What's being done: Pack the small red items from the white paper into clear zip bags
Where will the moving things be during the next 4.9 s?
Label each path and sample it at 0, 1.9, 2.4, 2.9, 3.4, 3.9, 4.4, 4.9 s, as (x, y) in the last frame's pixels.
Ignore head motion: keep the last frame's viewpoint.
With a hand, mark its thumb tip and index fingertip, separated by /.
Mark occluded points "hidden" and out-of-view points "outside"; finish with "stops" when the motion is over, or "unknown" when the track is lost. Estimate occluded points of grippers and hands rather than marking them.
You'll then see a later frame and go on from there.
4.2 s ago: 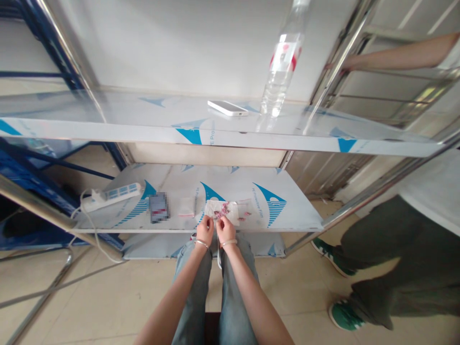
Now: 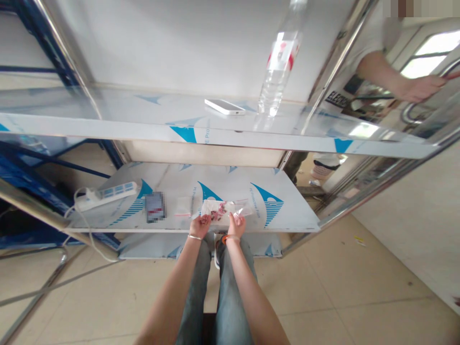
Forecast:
small clear zip bag: (218, 217) (213, 214) (213, 215) (208, 217) (205, 216) (204, 215) (211, 212) (212, 213)
left hand: (204, 216)/(202, 216) (203, 211)/(207, 211) (211, 213)/(211, 212) (201, 211)/(202, 209) (197, 211)/(197, 211) (194, 211)/(195, 210) (206, 212)/(206, 214) (212, 218)/(210, 221)

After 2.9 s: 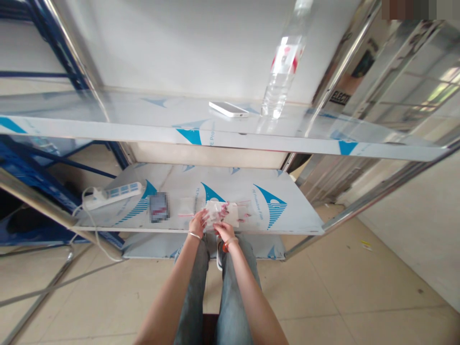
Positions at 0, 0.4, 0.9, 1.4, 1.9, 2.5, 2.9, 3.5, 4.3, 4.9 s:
small clear zip bag: (211, 218) (208, 217) (207, 216) (214, 213) (215, 214) (216, 215) (215, 214) (216, 214) (211, 213) (196, 210)
left hand: (204, 211)/(205, 210) (200, 212)/(200, 211) (197, 212)/(198, 210) (209, 213)/(209, 215) (214, 219)/(212, 222) (217, 219)/(216, 223) (218, 219)/(216, 223) (217, 218)/(217, 223) (208, 218)/(210, 220) (196, 214)/(193, 205)
right hand: (214, 224)/(215, 228) (213, 225)/(213, 230) (213, 224)/(213, 227) (220, 218)/(220, 222) (222, 218)/(221, 221) (221, 218)/(220, 220) (218, 219)/(218, 220) (218, 219)/(218, 220) (214, 218)/(212, 223) (207, 214)/(205, 211)

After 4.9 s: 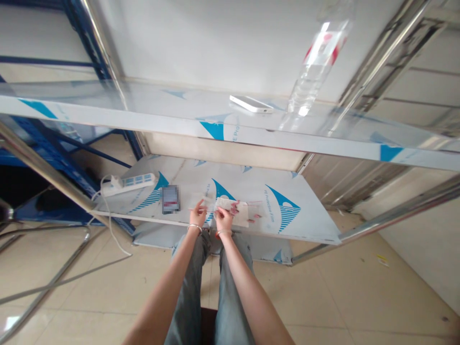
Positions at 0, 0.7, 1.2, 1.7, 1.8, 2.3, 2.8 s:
small clear zip bag: (207, 205) (195, 200) stops
left hand: (207, 210)/(204, 200) (195, 211)/(189, 202) (191, 210)/(185, 202) (198, 210)/(195, 202) (199, 209)/(197, 202) (200, 207)/(201, 202) (209, 208)/(211, 202)
right hand: (217, 211)/(215, 208) (203, 211)/(200, 206) (234, 200)/(235, 199) (234, 202)/(234, 202) (235, 203)/(234, 203) (249, 206)/(247, 205) (256, 203)/(255, 202)

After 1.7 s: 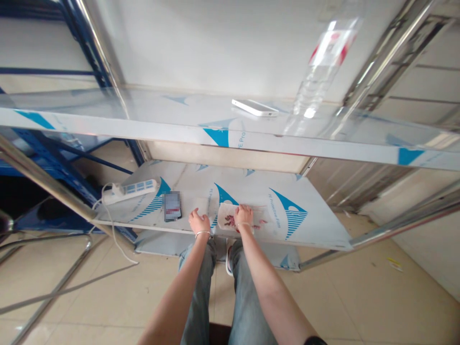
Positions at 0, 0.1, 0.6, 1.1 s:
left hand: (202, 217)/(199, 209) (203, 216)/(200, 209) (203, 215)/(204, 209) (212, 215)/(214, 209)
right hand: (239, 208)/(238, 207) (239, 209)/(239, 209) (254, 211)/(251, 210) (261, 208)/(260, 208)

